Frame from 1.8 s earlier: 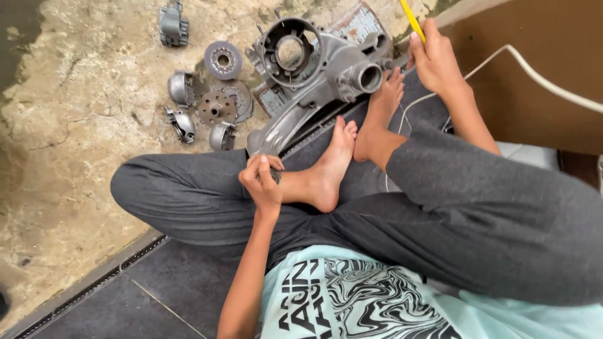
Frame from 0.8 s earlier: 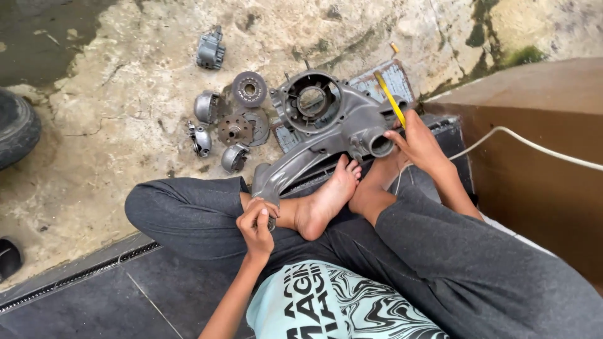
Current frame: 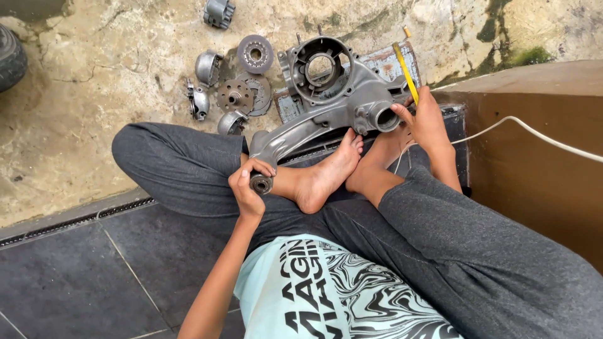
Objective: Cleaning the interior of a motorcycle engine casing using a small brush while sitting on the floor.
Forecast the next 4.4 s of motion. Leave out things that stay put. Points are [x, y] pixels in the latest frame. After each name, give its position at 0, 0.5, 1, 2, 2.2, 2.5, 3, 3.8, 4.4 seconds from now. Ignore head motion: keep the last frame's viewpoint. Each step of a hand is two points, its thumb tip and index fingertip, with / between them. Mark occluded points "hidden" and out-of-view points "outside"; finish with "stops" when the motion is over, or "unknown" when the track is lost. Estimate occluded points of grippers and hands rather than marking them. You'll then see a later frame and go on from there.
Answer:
gray metal engine casing: [337, 106] [340, 101] [346, 104] [347, 108] [345, 108] [345, 108] [343, 109] [340, 110] [362, 102]
small yellow brush: [407, 75] [400, 75] [337, 89] [332, 88] [336, 88] [336, 88] [330, 85] [323, 74] [309, 68]
left hand: [245, 167]/[272, 180] [221, 129]/[259, 125] [246, 137]/[282, 130] [249, 136]/[275, 129] [248, 135]/[274, 128] [248, 136]/[274, 128] [250, 135]/[275, 129] stops
right hand: [391, 107]/[411, 102] [415, 83]/[412, 85] [349, 84]/[346, 86] [340, 78]/[336, 77] [346, 75]/[342, 76] [349, 82]/[344, 80] [341, 86]/[338, 83] [330, 80]/[325, 78] [322, 84]/[318, 79]

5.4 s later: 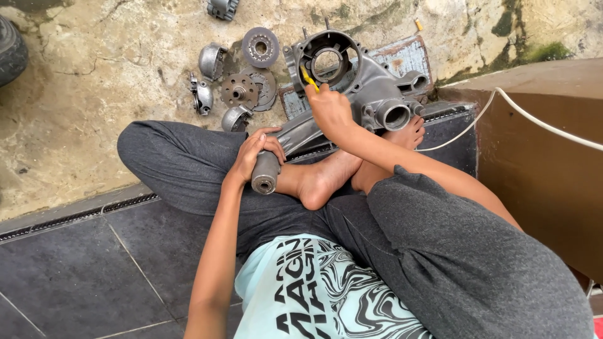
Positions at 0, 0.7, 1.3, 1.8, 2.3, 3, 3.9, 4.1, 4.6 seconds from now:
gray metal engine casing: [353, 99] [352, 98] [342, 106] [336, 106] [333, 106] [330, 107] [324, 105] [324, 101] [319, 105]
small yellow brush: [308, 78] [307, 74] [325, 62] [328, 47] [331, 46] [334, 51] [389, 52] [363, 56] hidden
left hand: [265, 138]/[281, 165] [264, 135]/[281, 140] [260, 134]/[278, 129] [263, 135]/[280, 160] [261, 133]/[279, 159] [263, 134]/[280, 162] [254, 132]/[274, 154] [251, 130]/[273, 148] [250, 129]/[271, 156]
right hand: [320, 95]/[314, 89] [316, 87]/[311, 83] [336, 69]/[332, 63] [344, 35]/[341, 37] [351, 32]/[348, 38] [352, 57]/[347, 57] [418, 61]/[408, 44] [393, 59]/[371, 49] [339, 64]/[343, 68]

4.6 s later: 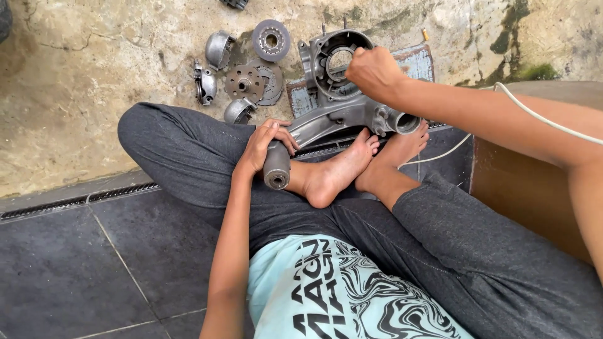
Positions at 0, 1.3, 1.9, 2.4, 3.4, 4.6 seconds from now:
right hand: [368, 65]/[372, 69] [365, 42]/[367, 50] [353, 36]/[352, 40] [361, 37]/[357, 45] [377, 83]/[373, 72] [376, 79]/[376, 89]

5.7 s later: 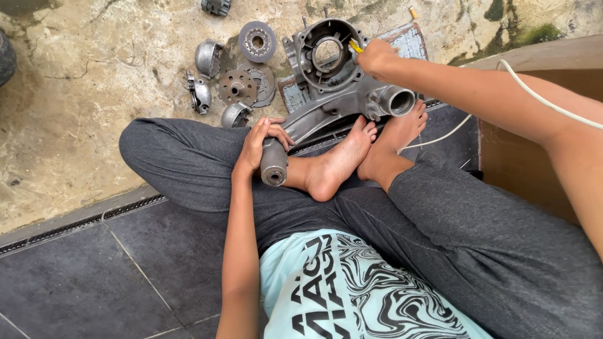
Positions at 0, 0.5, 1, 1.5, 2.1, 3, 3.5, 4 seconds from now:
small yellow brush: [356, 48] [361, 47] [357, 46] [357, 41] [355, 42] [358, 44] [385, 20] [358, 81]
left hand: [268, 119]/[288, 149] [267, 119]/[283, 132] [267, 117]/[286, 136] [265, 117]/[284, 124] [265, 116]/[284, 134] [265, 118]/[285, 141] [264, 118]/[285, 140] [263, 120]/[285, 150]
right hand: [365, 61]/[369, 74] [365, 59]/[359, 64] [364, 49]/[359, 52] [363, 46]/[362, 49] [360, 47]/[361, 49] [363, 49]/[361, 56] [386, 31]/[385, 40] [373, 85]/[374, 88]

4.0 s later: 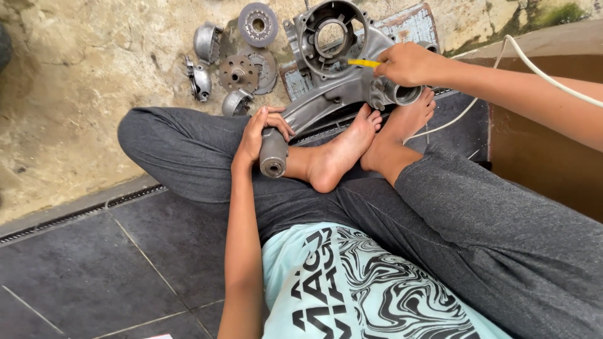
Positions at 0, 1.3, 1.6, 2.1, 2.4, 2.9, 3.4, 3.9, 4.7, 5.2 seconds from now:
small yellow brush: [364, 63] [337, 53] [343, 58] [378, 38] [373, 27] [361, 42] [366, 36] [382, 26] [372, 49] [365, 50]
right hand: [380, 68]/[381, 71] [352, 46]/[354, 58] [361, 54]/[363, 56] [393, 42]/[391, 35] [387, 32]/[381, 20] [378, 41]/[374, 35] [379, 38]/[376, 28] [396, 29]/[395, 14] [383, 55]/[379, 64] [371, 63]/[373, 63]

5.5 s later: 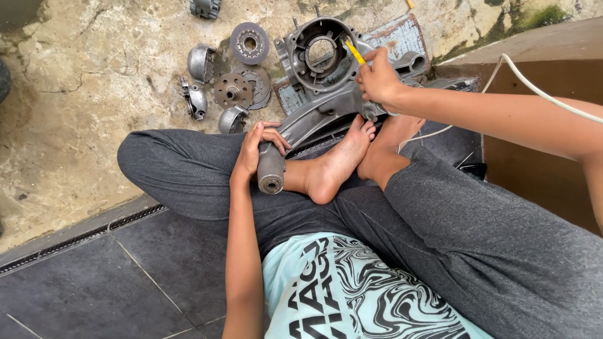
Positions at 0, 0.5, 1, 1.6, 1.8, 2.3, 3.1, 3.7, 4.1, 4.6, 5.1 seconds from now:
small yellow brush: [356, 54] [351, 51] [344, 40] [312, 40] [321, 40] [333, 29] [343, 33] [322, 32] [332, 35] [333, 33] [347, 45]
left hand: [259, 122]/[284, 152] [260, 121]/[284, 152] [259, 121]/[283, 152] [260, 120]/[283, 152] [260, 121]/[283, 152] [260, 121]/[283, 152] [259, 121]/[283, 152] [256, 121]/[280, 152] [256, 120]/[280, 150] [229, 111]/[272, 123] [246, 108]/[271, 113]
right hand: [362, 68]/[366, 62] [361, 66]/[362, 59] [355, 50]/[352, 41] [326, 52]/[326, 42] [334, 49]/[332, 41] [356, 31]/[337, 26] [374, 43]/[350, 33] [366, 29]/[338, 29] [357, 41]/[338, 36] [363, 40]/[346, 35] [363, 47]/[358, 41]

